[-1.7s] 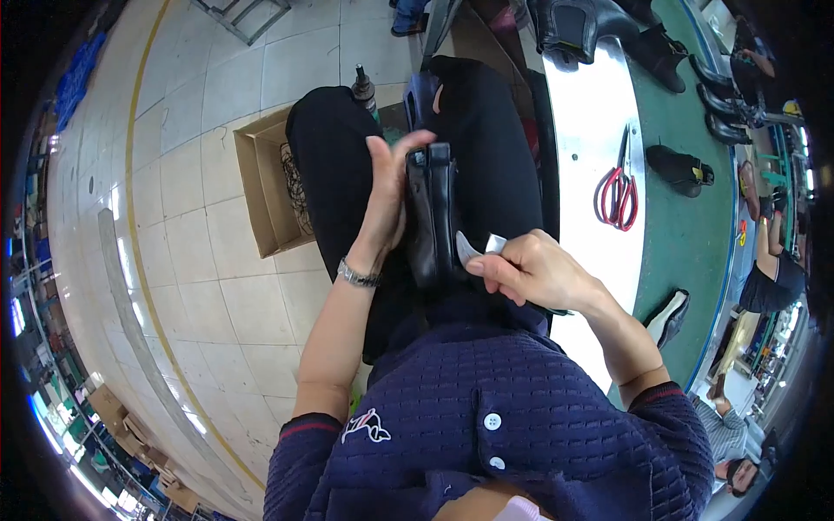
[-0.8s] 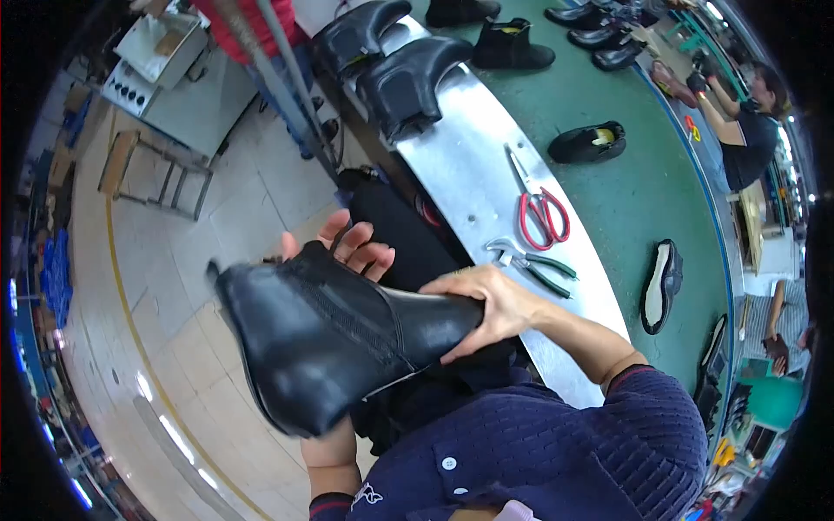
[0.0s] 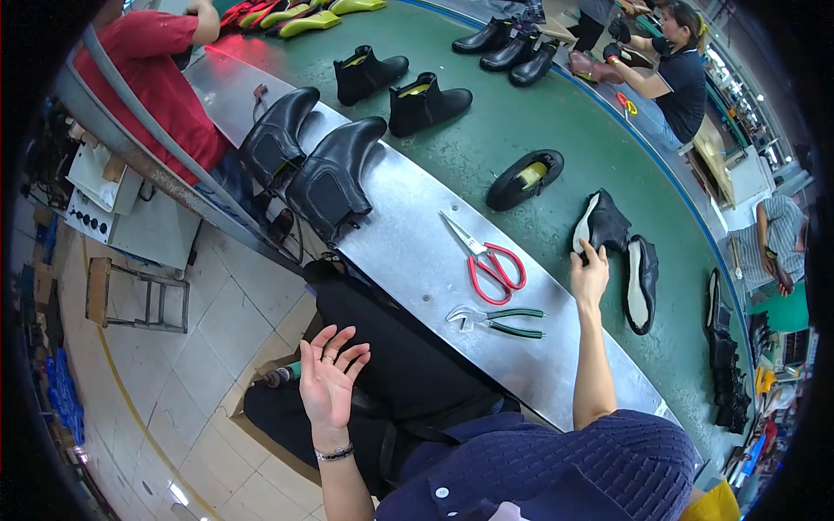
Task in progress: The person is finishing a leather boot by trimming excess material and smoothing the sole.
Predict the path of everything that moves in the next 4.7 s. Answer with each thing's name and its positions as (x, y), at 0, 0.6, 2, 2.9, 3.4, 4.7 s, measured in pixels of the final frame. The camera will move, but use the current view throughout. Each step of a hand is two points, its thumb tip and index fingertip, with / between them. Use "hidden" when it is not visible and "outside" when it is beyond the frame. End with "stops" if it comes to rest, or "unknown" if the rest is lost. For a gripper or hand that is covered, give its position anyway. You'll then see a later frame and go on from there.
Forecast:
black leather ankle boot: (601, 224) (588, 261) stops
black leather ankle boot: (525, 180) (524, 194) (299, 409) (288, 419) (291, 416) (293, 410)
green-handled lasting pliers: (493, 320) (493, 320) (507, 311) (290, 371) (276, 370) (243, 371)
left hand: (301, 344)/(333, 329) (340, 388)/(342, 361) (344, 445)/(305, 418) (245, 392)/(231, 374) (240, 385)/(238, 365) (237, 380)/(231, 362)
right hand: (575, 253)/(585, 239) (554, 152)/(558, 172) (517, 331)/(516, 301) (302, 402)/(278, 357) (272, 392)/(265, 360) (261, 372)/(213, 359)

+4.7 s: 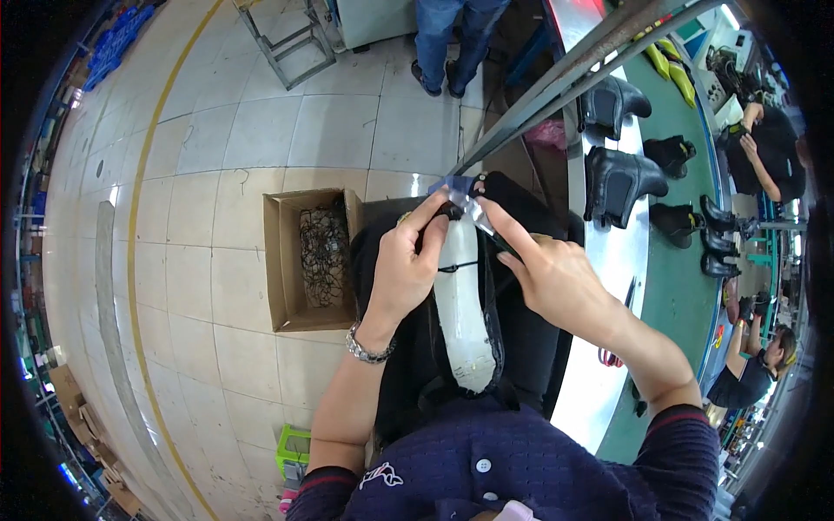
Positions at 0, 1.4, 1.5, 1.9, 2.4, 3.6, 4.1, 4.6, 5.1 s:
black leather ankle boot: (464, 300) (469, 324) (468, 325) (464, 333) (477, 349) (470, 336) (470, 337) (474, 327) (425, 299)
green-handled lasting pliers: (490, 229) (544, 346) (541, 348) (541, 354) (553, 376) (537, 397) (539, 381) (584, 345) (587, 347)
left hand: (443, 216)/(443, 191) (471, 377)/(450, 297) (470, 379)/(451, 299) (468, 406)/(452, 303) (508, 337)/(495, 307) (489, 314)/(481, 310) (491, 309)/(484, 308) (485, 308)/(486, 295) (431, 274)/(475, 284)
right hand: (510, 251)/(491, 188) (493, 398)/(511, 335) (491, 400)/(509, 340) (489, 402)/(509, 348) (557, 369)/(531, 360) (513, 377)/(531, 410) (506, 369)/(541, 395) (575, 338)/(578, 340) (614, 339)/(622, 327)

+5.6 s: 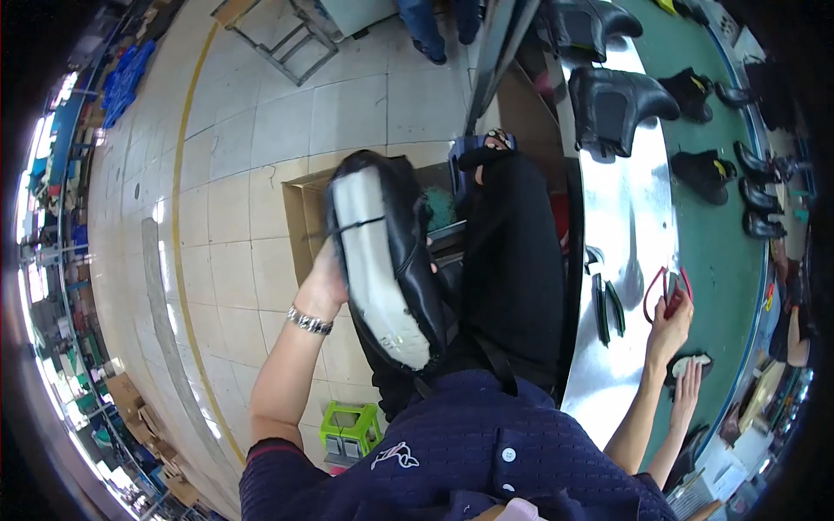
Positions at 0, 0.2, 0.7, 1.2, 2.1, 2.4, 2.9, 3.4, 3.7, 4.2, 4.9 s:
black leather ankle boot: (384, 260) (403, 244) (419, 243) (424, 240) (401, 246) (462, 222) (474, 149) (461, 160) (467, 160) (474, 149) (475, 165)
green-handled lasting pliers: (603, 294) (603, 294) (603, 294) (603, 294) (603, 294) (602, 292) (605, 266) (550, 161) (550, 155) (553, 136) (539, 160)
red-handled scissors: (670, 284) (683, 282) (446, 292) (489, 288) (656, 289) stops
left hand: (358, 201)/(417, 212) (365, 197)/(411, 201) (366, 219)/(407, 211) (400, 205)/(373, 164) (294, 233)/(262, 207) (493, 245)/(497, 196) (483, 126)/(473, 115) (486, 109)/(478, 96) (482, 104)/(476, 102) (494, 152)/(461, 92) (492, 195)/(482, 121)
right hand: (667, 301)/(681, 292) (669, 298)/(672, 290) (514, 307)/(463, 333) (502, 302)/(495, 325) (613, 301)/(630, 285) (601, 297)/(616, 280) (594, 275)/(595, 229) (545, 157)/(526, 136) (539, 149)/(523, 138) (544, 155)/(523, 109) (538, 196)/(535, 141)

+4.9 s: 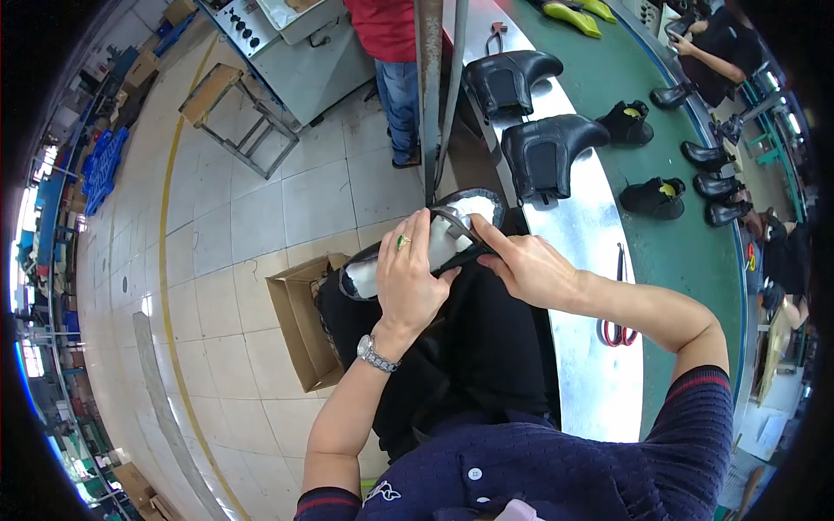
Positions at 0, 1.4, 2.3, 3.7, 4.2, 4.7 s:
black leather ankle boot: (433, 244) (433, 241) (413, 241) (424, 250) (421, 249) (377, 230)
green-handled lasting pliers: (474, 238) (416, 217) (380, 236) (511, 243) (486, 210) (454, 211)
left hand: (449, 270)/(426, 211) (418, 273)/(402, 221) (387, 269)/(370, 230) (469, 266)/(457, 195) (471, 273)/(444, 216) (386, 340)/(388, 284)
right hand: (487, 263)/(474, 216) (463, 236)/(441, 179) (439, 248)/(412, 190) (504, 256)/(495, 226) (496, 233)/(486, 181) (491, 230)/(476, 173)

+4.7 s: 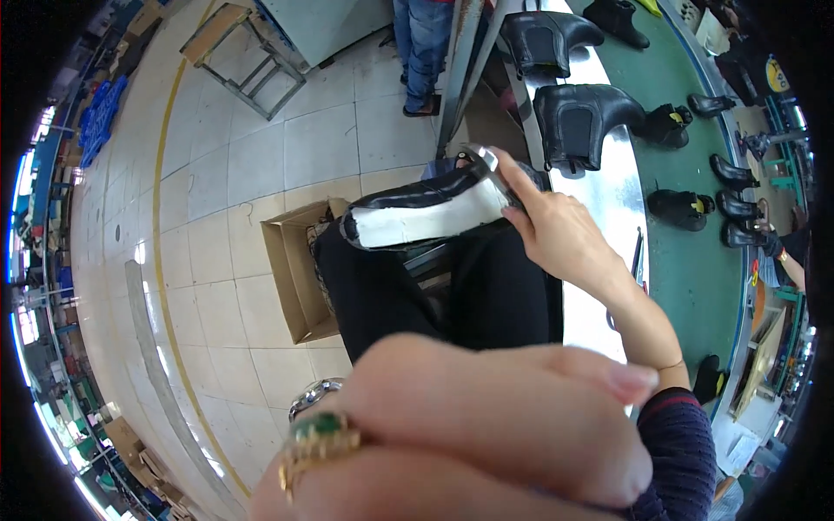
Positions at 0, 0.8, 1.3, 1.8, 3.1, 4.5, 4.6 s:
black leather ankle boot: (427, 212) (385, 286) (401, 279) (406, 275) (415, 276) (407, 273) (405, 276)
green-handled lasting pliers: (502, 182) (481, 325) (426, 308) (434, 322) (373, 226) (419, 313) (418, 316)
left hand: (432, 375)/(439, 296) (374, 289)/(354, 285) (381, 311)/(375, 311) (363, 291)/(381, 251) (389, 262)/(378, 224) (381, 293)/(380, 253) (382, 296)/(376, 253)
right hand: (522, 202)/(515, 136) (487, 349)/(469, 298) (451, 333)/(415, 285) (475, 335)/(410, 304) (407, 242)/(343, 217) (458, 286)/(389, 311) (453, 301)/(381, 313)

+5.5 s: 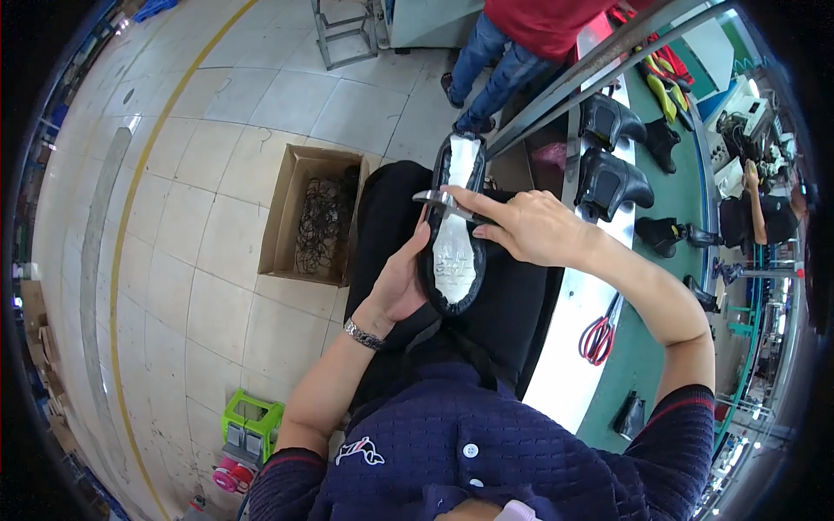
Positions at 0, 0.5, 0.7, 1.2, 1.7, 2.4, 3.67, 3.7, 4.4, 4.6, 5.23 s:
black leather ankle boot: (455, 224) (455, 223) (457, 219) (461, 235) (476, 269) (493, 293) (525, 278) (532, 276) (646, 382) stops
black leather ankle boot: (658, 234) (658, 234) (658, 234) (658, 234) (658, 234) (658, 234) (658, 234) (658, 234) (658, 234) (658, 234) (654, 318)
green-handled lasting pliers: (467, 212) (451, 265) (455, 253) (481, 150) (538, 319) (519, 347) (578, 328) stops
left hand: (436, 232)/(449, 211) (461, 285)/(447, 236) (461, 282)/(450, 230) (467, 206)/(454, 183) (463, 331)/(449, 223) (499, 273)/(484, 265) (526, 181)/(565, 246) (529, 178)/(574, 235) (513, 204)/(525, 221) (507, 218)/(518, 230) (547, 298)/(568, 246)
right hand: (480, 231)/(450, 185) (492, 258)/(428, 233) (482, 268)/(433, 228) (494, 174)/(473, 127) (527, 323)/(524, 313) (503, 328)/(497, 360) (507, 340)/(528, 286) (509, 345)/(528, 292) (627, 379)/(636, 384) (642, 327)/(655, 331) (707, 319)/(690, 339)

